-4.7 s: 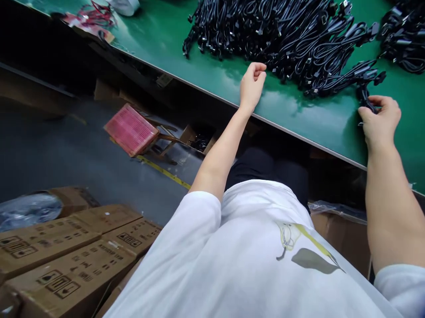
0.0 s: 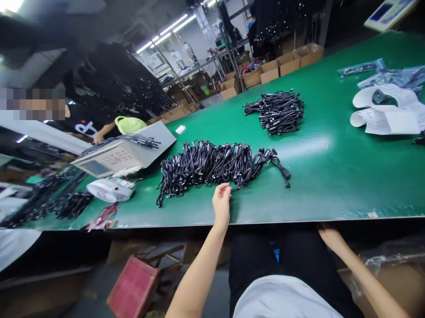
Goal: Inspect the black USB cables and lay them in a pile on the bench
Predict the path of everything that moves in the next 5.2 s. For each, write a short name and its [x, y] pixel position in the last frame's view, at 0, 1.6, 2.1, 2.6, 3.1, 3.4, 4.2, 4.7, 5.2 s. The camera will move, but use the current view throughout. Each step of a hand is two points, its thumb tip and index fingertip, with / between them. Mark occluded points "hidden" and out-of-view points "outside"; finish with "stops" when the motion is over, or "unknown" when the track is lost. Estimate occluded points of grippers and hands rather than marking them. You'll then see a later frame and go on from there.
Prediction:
bundled black USB cable: [282, 169] hidden [271, 159] [278, 171] [285, 173] [286, 178] [296, 154] [297, 155] [304, 155]
left hand: [230, 188]/[227, 186] [276, 173]/[277, 171] [269, 156]/[267, 156] [267, 157]/[265, 157] [273, 160]/[269, 162] [270, 160]/[269, 156] [284, 168]/[282, 164] [295, 181]/[291, 181] [297, 183]/[292, 183]

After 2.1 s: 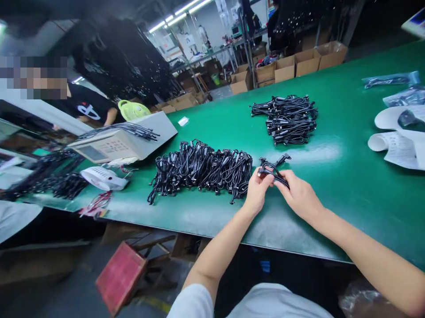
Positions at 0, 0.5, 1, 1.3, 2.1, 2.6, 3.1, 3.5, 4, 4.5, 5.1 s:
bundled black USB cable: [275, 175] [280, 191] [289, 195] [288, 200] [305, 174] [305, 177] [313, 179] [310, 181] [309, 181] [317, 180] [304, 194]
bundled black USB cable: [279, 163] [279, 163] [279, 163] [279, 163] [279, 163] [279, 163] [279, 163] [279, 163] [279, 163] [282, 159] [280, 180]
left hand: [272, 175]/[270, 172] [270, 175]/[268, 173] [277, 179]/[272, 178] [274, 177]/[273, 171] [288, 191]/[286, 184] [298, 206]/[293, 204] [299, 208]/[294, 207] [301, 208]/[296, 208] [303, 206]/[294, 205] [280, 167]/[282, 160] [276, 174]/[271, 172]
right hand: [278, 181]/[278, 177] [270, 180]/[273, 195] [280, 183]/[283, 203] [275, 193]/[281, 209] [296, 167]/[294, 174] [297, 170]/[294, 174] [299, 170]/[303, 170] [297, 172]/[301, 173] [298, 169]/[302, 174] [301, 167]/[296, 170] [283, 184]/[281, 193]

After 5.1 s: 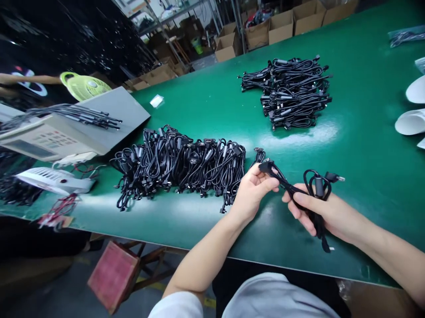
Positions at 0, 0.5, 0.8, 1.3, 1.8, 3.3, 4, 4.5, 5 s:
bundled black USB cable: [319, 203] [314, 203] [317, 206] [324, 203] [314, 209] [365, 182] [377, 177] [318, 208] [326, 202]
bundled black USB cable: [287, 186] [289, 186] [290, 191] [298, 181] [290, 188] [336, 169] [350, 175] [304, 205] [310, 201]
bundled black USB cable: hidden hidden hidden hidden hidden [261, 170] [260, 167] [284, 201] [298, 205]
left hand: [282, 180]/[273, 173] [278, 175]/[274, 169] [281, 183]/[276, 178] [277, 176]/[275, 167] [274, 172]/[277, 164] [301, 193]/[302, 200] [264, 173]/[260, 162] [283, 184]/[278, 176] [278, 180]/[272, 173]
right hand: [292, 193]/[288, 204] [288, 192]/[286, 200] [291, 196]/[281, 201] [295, 194]/[296, 194] [287, 201]/[282, 201] [325, 173]/[320, 173] [324, 175]/[329, 169] [290, 202]/[294, 204] [297, 200]/[304, 203]

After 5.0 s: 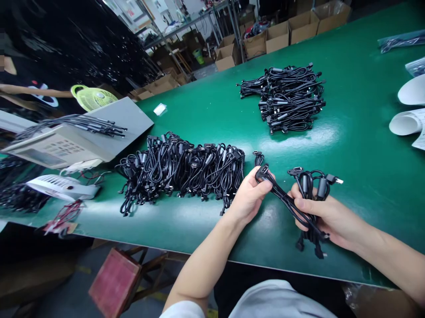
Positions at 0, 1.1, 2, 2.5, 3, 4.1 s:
bundled black USB cable: [321, 201] [315, 204] [354, 178] [365, 176] [331, 185] [326, 198]
bundled black USB cable: [305, 201] [299, 201] [338, 179] [346, 180] [321, 191] hidden
bundled black USB cable: [289, 202] [278, 207] [325, 182] [336, 180] [312, 193] hidden
bundled black USB cable: [258, 160] [258, 160] [258, 160] [258, 160] [262, 164] [286, 197]
left hand: [273, 181]/[269, 175] [269, 174]/[278, 167] [313, 219]/[304, 208] [309, 215]/[307, 208] [260, 176]/[261, 163] [281, 184]/[271, 178]
right hand: [293, 201]/[300, 204] [287, 211]/[293, 209] [315, 174]/[318, 169] [316, 177]/[323, 172] [300, 181]/[307, 183] [290, 202]/[293, 199]

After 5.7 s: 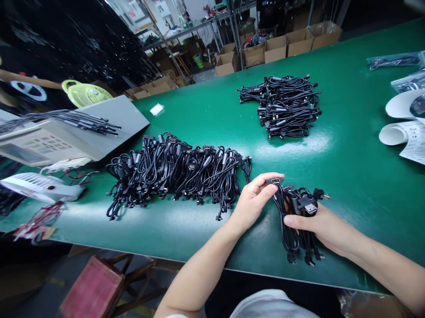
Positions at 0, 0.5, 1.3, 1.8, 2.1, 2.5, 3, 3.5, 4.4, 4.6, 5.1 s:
bundled black USB cable: [315, 205] [312, 207] [346, 183] [343, 184] [354, 183] [353, 186] [351, 190] [349, 195] [336, 206] [337, 206] [330, 218]
bundled black USB cable: [286, 216] [286, 213] [326, 181] [325, 180] [358, 179] outside hidden hidden hidden hidden hidden
bundled black USB cable: [246, 169] [246, 169] [246, 169] [246, 169] [246, 169] [249, 166] [290, 180] [302, 191] [293, 208] [296, 210] [297, 222]
left hand: [277, 185]/[283, 177] [282, 191]/[290, 182] [300, 214]/[299, 208] [301, 212]/[300, 212] [296, 207]/[293, 203] [265, 187]/[253, 173] [279, 191]/[279, 179] [292, 201]/[287, 196] [282, 193]/[284, 194] [288, 198]/[284, 195] [287, 197]/[286, 186]
right hand: [282, 217]/[288, 217] [282, 213]/[280, 201] [315, 177]/[314, 173] [317, 178]/[316, 175] [325, 182]/[326, 181] outside outside [298, 192]/[302, 187] [290, 209]/[299, 202] [291, 211]/[301, 206] [287, 221]/[288, 201]

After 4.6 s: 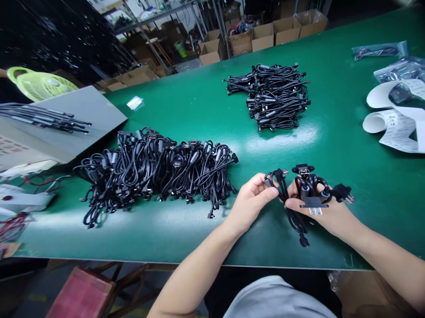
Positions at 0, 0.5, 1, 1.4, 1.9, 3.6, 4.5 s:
bundled black USB cable: [327, 194] [320, 207] [321, 205] [320, 204] [326, 188] hidden hidden
bundled black USB cable: [288, 201] [289, 213] [284, 217] [281, 215] [284, 198] [310, 187] [322, 191]
left hand: [280, 190]/[275, 187] [279, 189]/[277, 178] [279, 188]/[278, 178] [277, 187]/[280, 176] [278, 190]/[274, 168] [293, 204]/[291, 201] [282, 192]/[288, 188]
right hand: [283, 202]/[293, 197] [279, 213]/[280, 193] [279, 212]/[287, 199] [280, 211]/[287, 198] [287, 198]/[291, 191] unknown

